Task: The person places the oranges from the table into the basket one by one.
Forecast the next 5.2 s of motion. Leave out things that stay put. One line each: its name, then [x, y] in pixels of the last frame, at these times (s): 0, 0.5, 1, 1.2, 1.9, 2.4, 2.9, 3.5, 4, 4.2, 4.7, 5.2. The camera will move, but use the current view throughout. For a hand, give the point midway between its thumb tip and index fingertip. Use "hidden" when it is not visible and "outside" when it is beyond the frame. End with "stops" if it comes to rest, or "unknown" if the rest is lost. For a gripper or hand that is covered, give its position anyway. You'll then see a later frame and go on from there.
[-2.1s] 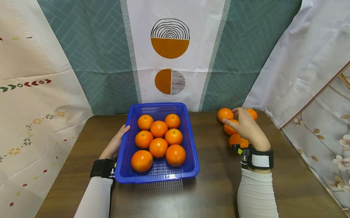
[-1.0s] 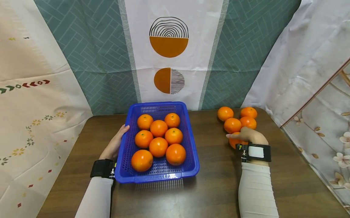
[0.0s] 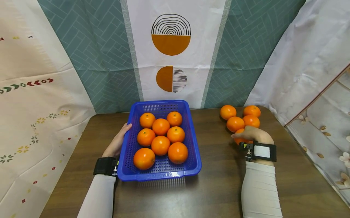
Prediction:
orange: [242, 137] [238, 128] [233, 123] [229, 119] [219, 117] [214, 116] [205, 114] [172, 119] [159, 144] [158, 150] [160, 159] [161, 161]
right hand: [238, 140] [231, 124] [226, 118] [221, 116] [210, 115] [205, 113] [195, 113] [162, 121] [149, 147] [149, 154] [151, 165] [150, 165]

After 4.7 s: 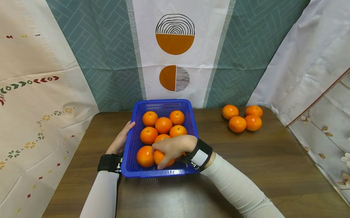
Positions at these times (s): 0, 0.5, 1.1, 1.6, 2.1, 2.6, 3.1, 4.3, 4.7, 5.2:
right hand: [154, 163] [153, 162] [154, 162] [156, 162] [156, 163] [157, 162] [155, 157] [166, 123] [179, 115] [196, 108]

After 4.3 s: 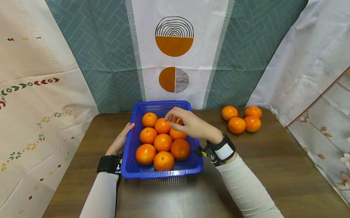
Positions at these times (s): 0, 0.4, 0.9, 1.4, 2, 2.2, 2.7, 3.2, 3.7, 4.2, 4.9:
orange: [237, 125] [237, 125] [237, 125] [237, 125] [237, 125] [237, 125] [236, 125] [236, 125] [236, 125] [235, 123] [235, 119]
right hand: [166, 124] [179, 116] [195, 109] [224, 106] [235, 111] [235, 114] [233, 118] [233, 120] [232, 123] [231, 122] [230, 117]

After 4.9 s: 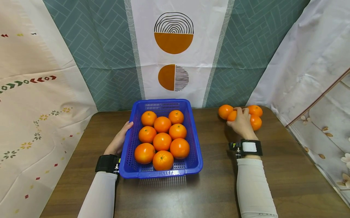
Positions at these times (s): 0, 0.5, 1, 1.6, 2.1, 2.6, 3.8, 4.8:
orange: [235, 117] [234, 113] [228, 110] [222, 109] [216, 108] [206, 103] [165, 102] [164, 109]
right hand: [230, 116] [228, 111] [223, 108] [217, 106] [210, 104] [199, 98] [156, 101] [157, 111]

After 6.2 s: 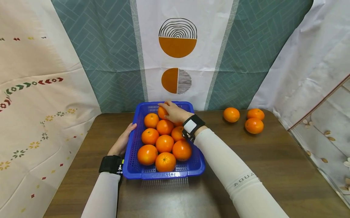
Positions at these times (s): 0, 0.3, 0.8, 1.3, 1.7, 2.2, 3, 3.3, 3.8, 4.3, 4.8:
right hand: [159, 110] [160, 109] [159, 110] [161, 107] [166, 102] [186, 94] [213, 98] [223, 97] [226, 102] [225, 107] [224, 112]

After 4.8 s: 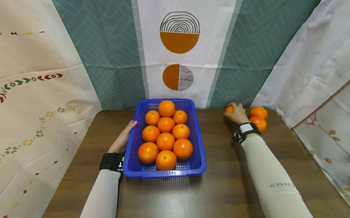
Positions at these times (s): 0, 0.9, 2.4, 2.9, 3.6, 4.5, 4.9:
orange: [232, 113] [232, 110] [196, 89] [180, 93] [177, 104] [179, 114] [179, 115]
right hand: [226, 109] [225, 107] [189, 86] [172, 91] [169, 100] [172, 113] [172, 114]

